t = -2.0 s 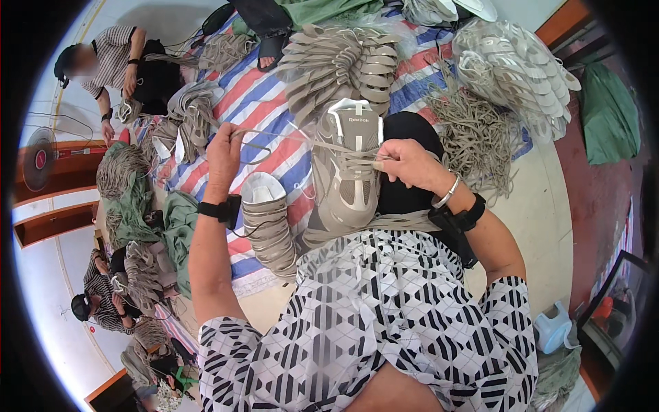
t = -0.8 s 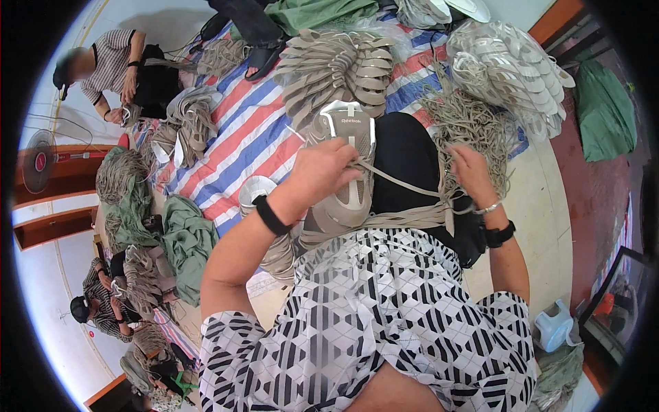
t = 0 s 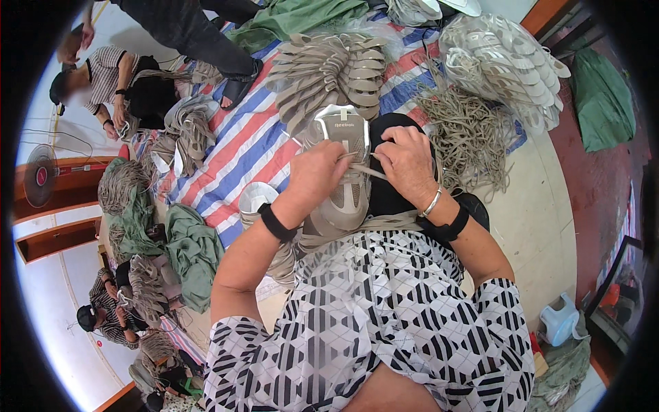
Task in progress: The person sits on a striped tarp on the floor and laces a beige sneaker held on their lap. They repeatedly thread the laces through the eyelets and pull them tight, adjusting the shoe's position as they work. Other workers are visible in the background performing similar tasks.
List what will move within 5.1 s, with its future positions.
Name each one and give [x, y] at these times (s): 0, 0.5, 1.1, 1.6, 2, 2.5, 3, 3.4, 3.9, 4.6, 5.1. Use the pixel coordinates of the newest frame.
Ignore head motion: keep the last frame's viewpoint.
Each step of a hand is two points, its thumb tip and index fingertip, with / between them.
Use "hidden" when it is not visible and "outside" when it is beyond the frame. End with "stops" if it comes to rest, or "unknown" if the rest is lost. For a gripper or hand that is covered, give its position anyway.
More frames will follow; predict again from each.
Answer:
left hand: [349, 160]/[341, 157] [302, 151]/[308, 150] [307, 155]/[314, 149] [324, 159]/[323, 158] [324, 157]/[322, 151] [329, 151]/[329, 137] [333, 161]/[330, 150] [341, 156]/[335, 151] [334, 146]/[337, 140] [328, 148]/[327, 147] [323, 145]/[321, 145]
right hand: [381, 159]/[383, 156] [373, 156]/[377, 151] [379, 157]/[374, 154] [374, 151]/[377, 153] [369, 150]/[373, 151] [383, 83]/[374, 87] [377, 128]/[370, 128] [374, 130]/[366, 129] [367, 134]/[363, 137] [360, 141]/[358, 145] [357, 143]/[357, 146]

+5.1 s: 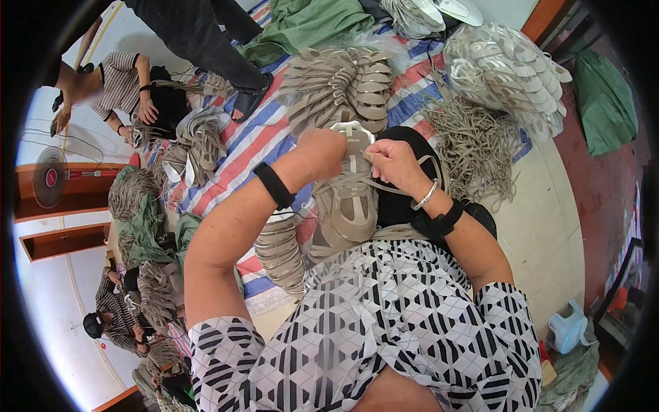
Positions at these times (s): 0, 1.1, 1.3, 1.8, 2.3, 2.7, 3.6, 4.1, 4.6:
beige sneaker upper: [348, 184] [349, 188] [346, 188] [343, 166] [349, 183] stops
beige shoelace: [353, 181] [362, 187] [357, 188] [353, 167] [356, 179] [354, 180] [356, 173] [355, 170] [364, 175]
left hand: [334, 158]/[332, 157] [365, 163]/[367, 156] [370, 165]/[368, 159] [390, 200]/[393, 189] [342, 157]/[335, 158] [341, 163]/[334, 162] [338, 152]/[349, 163] [189, 175]/[196, 168] [357, 173]/[355, 166]
right hand: [366, 155]/[366, 158] [388, 126]/[387, 126] [371, 142]/[372, 140] [372, 151]/[372, 149] [363, 155]/[366, 152] [362, 153]/[366, 154] [376, 161]/[378, 163] [535, 145]/[527, 154] [388, 182]/[384, 174]

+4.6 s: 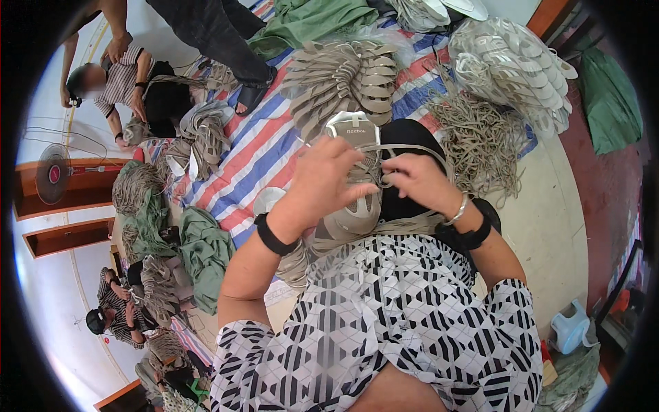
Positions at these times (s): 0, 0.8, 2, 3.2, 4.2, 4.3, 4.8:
left hand: [358, 165]/[356, 158] [329, 149]/[329, 159] [343, 181]/[356, 158] [359, 168]/[355, 166] [318, 144]/[316, 135] [314, 134]/[313, 126] [271, 123]/[269, 116]
right hand: [390, 175]/[386, 167] [388, 149]/[390, 152] [388, 152]/[388, 152] [427, 140]/[433, 145] [395, 173]/[399, 173] [393, 168]/[396, 171] [385, 153]/[389, 150]

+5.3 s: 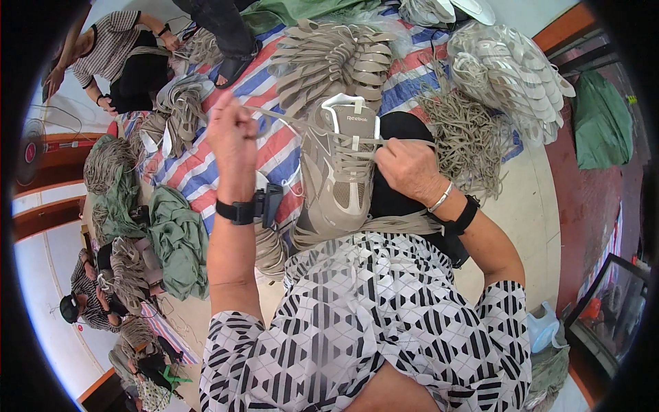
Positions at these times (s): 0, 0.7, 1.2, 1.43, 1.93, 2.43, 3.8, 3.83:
beige sneaker upper: [343, 163] [340, 162] [335, 163] [325, 166] [330, 162] [331, 163] [339, 164] [339, 164]
beige shoelace: [352, 154] [347, 153] [345, 153] [329, 157] [337, 153] [337, 155] [345, 156] [346, 157]
left hand: [227, 99]/[225, 91] [210, 124]/[209, 116] [221, 140]/[221, 134] [242, 159]/[244, 152] [296, 135]/[299, 127] [304, 147]/[309, 153] [311, 143]/[318, 131] [311, 143]/[319, 132]
right hand: [384, 162]/[388, 163] [369, 159]/[373, 154] [394, 163]/[399, 165] [449, 190]/[448, 191] [370, 144]/[371, 143] [370, 149]/[376, 152] [378, 146]/[373, 142] [379, 148]/[376, 144]

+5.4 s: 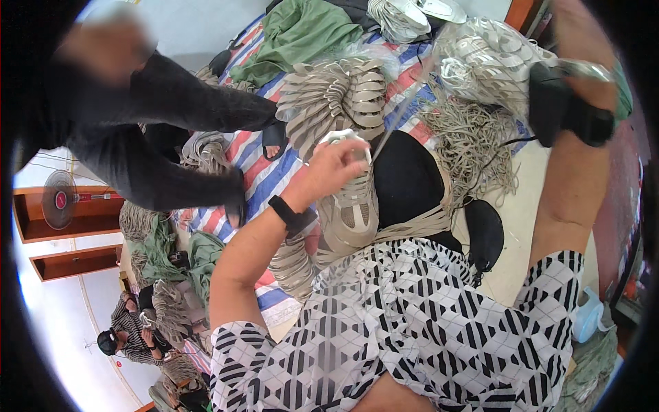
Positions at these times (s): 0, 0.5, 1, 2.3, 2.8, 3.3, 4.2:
beige shoelace: hidden [353, 180] [350, 195] [349, 183] [345, 174] stops
left hand: [362, 168]/[362, 158] [321, 171]/[325, 163] [319, 183]/[317, 172] [363, 140]/[374, 144] [199, 175]/[204, 176] [286, 164]/[292, 161] [322, 168]/[324, 177]

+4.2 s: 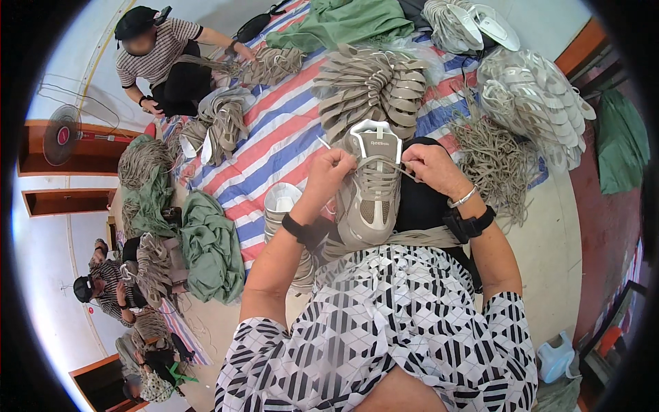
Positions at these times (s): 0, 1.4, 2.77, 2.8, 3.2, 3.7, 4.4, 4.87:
left hand: [354, 158]/[353, 167] [338, 50]/[340, 56] [274, 130]/[282, 134] [291, 133]/[296, 137] [359, 163]/[352, 159] [279, 140]/[288, 138] [334, 141]/[342, 144] [356, 149]/[359, 159]
right hand: [410, 162]/[406, 160] [347, 103]/[342, 106] [411, 159]/[411, 162] [412, 160]/[412, 162] [411, 162]/[412, 164] [404, 158]/[408, 158] [403, 157]/[402, 155] [433, 86]/[435, 90]

